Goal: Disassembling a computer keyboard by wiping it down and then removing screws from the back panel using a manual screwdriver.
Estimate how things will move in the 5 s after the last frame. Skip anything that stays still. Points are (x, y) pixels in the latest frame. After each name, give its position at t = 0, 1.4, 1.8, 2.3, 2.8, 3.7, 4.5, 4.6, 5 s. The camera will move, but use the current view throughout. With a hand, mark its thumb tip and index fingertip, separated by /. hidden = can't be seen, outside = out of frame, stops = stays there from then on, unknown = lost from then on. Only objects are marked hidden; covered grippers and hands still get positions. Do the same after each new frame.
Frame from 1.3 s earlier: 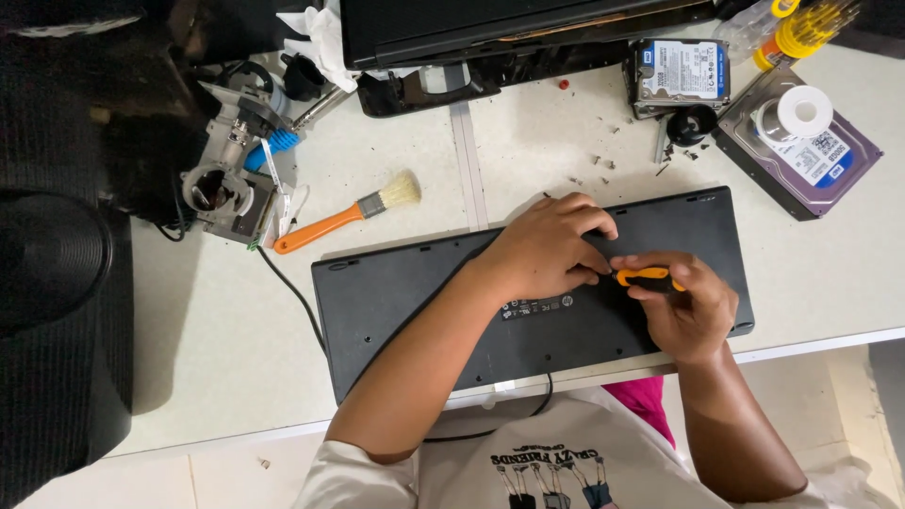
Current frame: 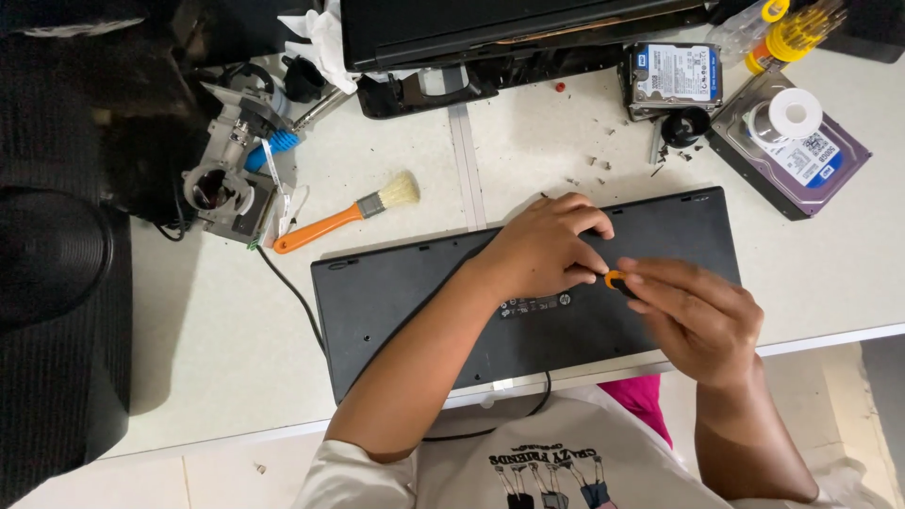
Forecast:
orange and black screwdriver: (622, 283) (627, 287) (630, 281) (637, 283) (640, 284) (736, 234) (761, 116) stops
left hand: (594, 278)/(600, 281) (595, 276)/(599, 280) (594, 278)/(601, 277) (594, 280)/(602, 278) (596, 276)/(602, 276) (596, 263)/(613, 241) (514, 147)/(525, 128) (515, 147)/(526, 131) (517, 146)/(531, 137)
right hand: (636, 295)/(637, 278) (614, 302)/(631, 277) (649, 290)/(639, 259) (654, 293)/(635, 257) (623, 298)/(642, 275) (741, 245)/(760, 212) (783, 107)/(803, 77) stops

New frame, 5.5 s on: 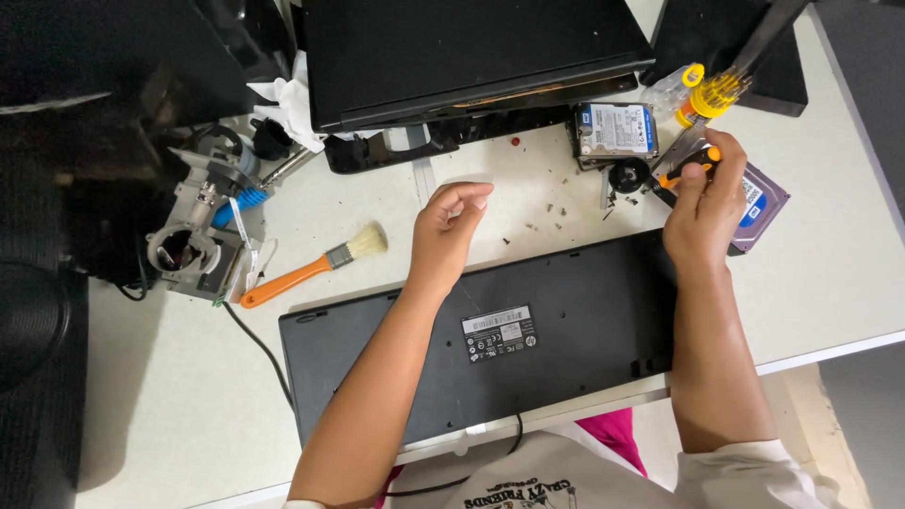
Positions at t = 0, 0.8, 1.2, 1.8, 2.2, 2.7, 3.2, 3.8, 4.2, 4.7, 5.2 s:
orange and black screwdriver: (689, 167) (630, 330) (615, 333) (615, 333) (614, 335) (610, 341) (613, 350) (630, 377) (621, 387) (619, 391) (614, 394)
left hand: (480, 202)/(492, 194) (581, 349)/(598, 298) (568, 371)/(591, 309) (568, 375)/(592, 309) (575, 394)/(604, 310) (576, 382)/(605, 309) (573, 393)/(608, 312) (570, 407)/(611, 313) (576, 410)/(611, 313) (575, 412)/(612, 317) (572, 409)/(618, 333)
right hand: (698, 162)/(708, 136) (650, 315)/(631, 284) (628, 318)/(616, 287) (625, 319)/(616, 287) (623, 327)/(617, 289) (617, 337)/(613, 296) (626, 352)/(614, 308) (652, 393)/(637, 350) (634, 406)/(622, 368) (635, 414)/(622, 380) (629, 416)/(615, 380)

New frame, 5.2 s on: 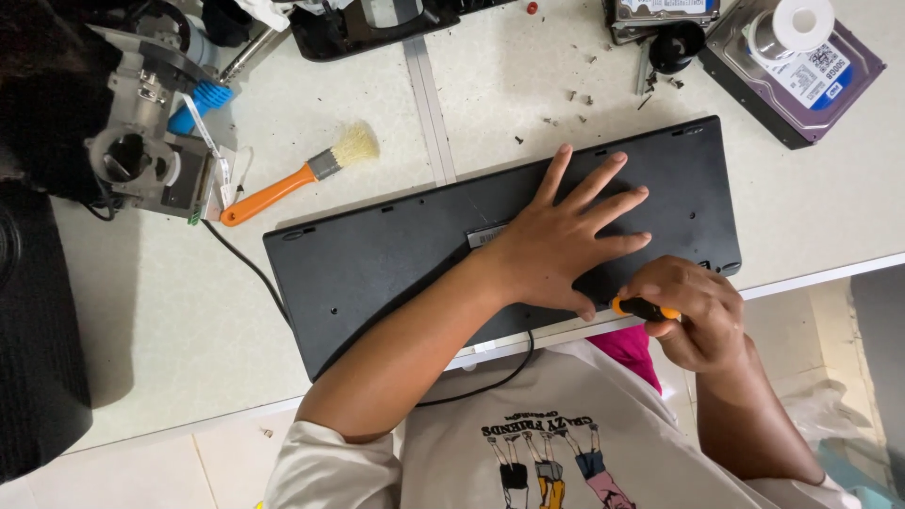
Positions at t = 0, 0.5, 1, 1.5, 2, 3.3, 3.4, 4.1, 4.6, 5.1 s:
orange and black screwdriver: (642, 308) (624, 313) (648, 315) (645, 316) (647, 335) (630, 322) (632, 325) (640, 38) outside (702, 14)
left hand: (590, 323)/(649, 241) (596, 323)/(642, 235) (595, 326)/(645, 235) (635, 339)/(655, 298) (630, 341)/(627, 334) (616, 231)/(644, 230) (575, 145)/(599, 130) (481, 82)/(493, 70) (484, 79)/(499, 70) (491, 83)/(505, 75)
right hand: (658, 331)/(644, 293) (626, 351)/(642, 320) (671, 352)/(658, 332) (667, 360)/(653, 320) (644, 384)/(642, 331) (640, 354)/(646, 348) (646, 346)/(650, 346) (684, 3)/outside outside outside

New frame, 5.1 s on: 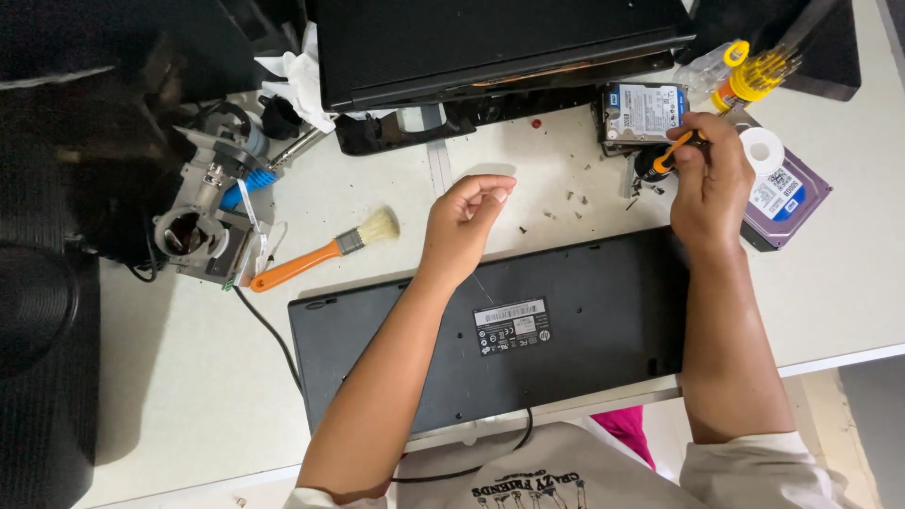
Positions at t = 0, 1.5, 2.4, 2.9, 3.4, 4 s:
orange and black screwdriver: (676, 151) (520, 234) (535, 324) (552, 348) (554, 343) (562, 337)
left hand: (502, 192)/(513, 186) (466, 169)/(477, 156) (472, 293)/(468, 265) (507, 367)/(513, 328) (521, 401)/(547, 312) (528, 403)/(542, 302)
right hand: (689, 142)/(688, 120) (547, 215)/(535, 193) (541, 298)/(517, 283) (570, 331)/(548, 309) (569, 331)/(551, 305) (574, 331)/(568, 299)

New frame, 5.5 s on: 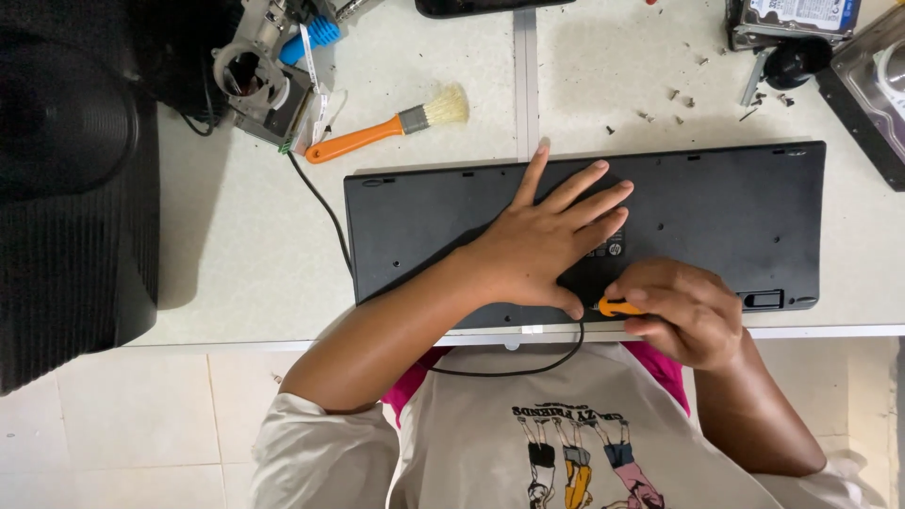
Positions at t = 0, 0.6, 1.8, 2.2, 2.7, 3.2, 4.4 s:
orange and black screwdriver: (622, 305) (612, 317) (628, 305) (622, 334) (616, 358) hidden (614, 321)
left hand: (581, 321)/(631, 208) (584, 318)/(635, 206) (588, 311)/(641, 247) (603, 335)/(598, 319) (595, 340)/(589, 334) (588, 335)/(587, 338) (593, 212)/(620, 192)
right hand: (631, 332)/(630, 297) (616, 361)/(607, 330) (611, 322)/(638, 290) (613, 368)/(609, 308) (594, 381)/(592, 343) (613, 372)/(586, 348) (613, 344)/(619, 308)

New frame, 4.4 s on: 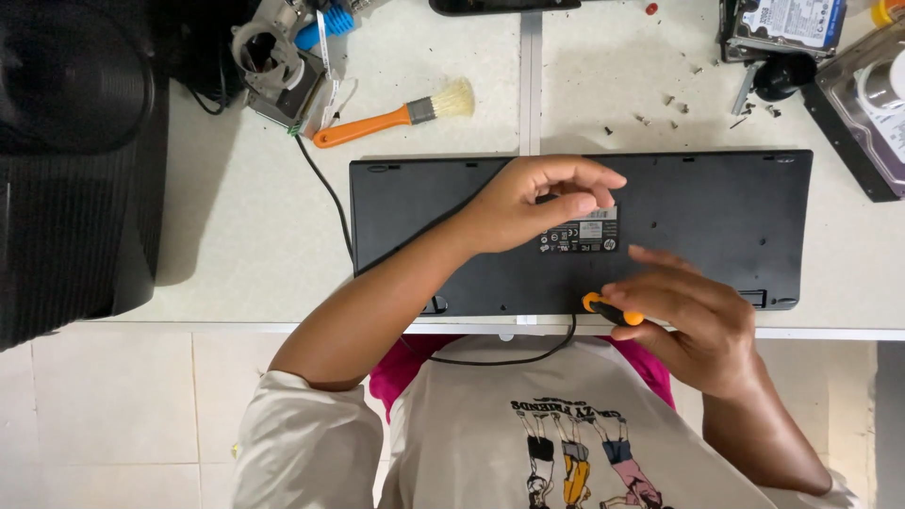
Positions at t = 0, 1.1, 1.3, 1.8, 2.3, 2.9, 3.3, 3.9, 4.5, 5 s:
orange and black screwdriver: (611, 310) (877, 52) (849, 61) (833, 72) (866, 76) (623, 271) (628, 222) (636, 146) (637, 140) (692, 123)
small silver screw: hidden (586, 293) (586, 293) (586, 293) (586, 293) hidden hidden (557, 176) (552, 173) (593, 154)
left hand: (593, 202)/(619, 185) (519, 145)/(523, 125) (516, 140)/(520, 119) (513, 141)/(517, 121) (500, 133)/(512, 118) (527, 151)/(534, 131) (565, 188)/(561, 184) (563, 180)/(553, 183) (559, 177)/(544, 184) (578, 204)/(580, 136)
right hand: (609, 333)/(616, 296) outside (877, 33)/(897, 15) (872, 40)/(884, 28) (895, 70)/(860, 64) (592, 277)/(590, 273) (563, 185)/(558, 170) (692, 140)/(683, 132) (637, 148)/(677, 122) (723, 114)/(758, 87)

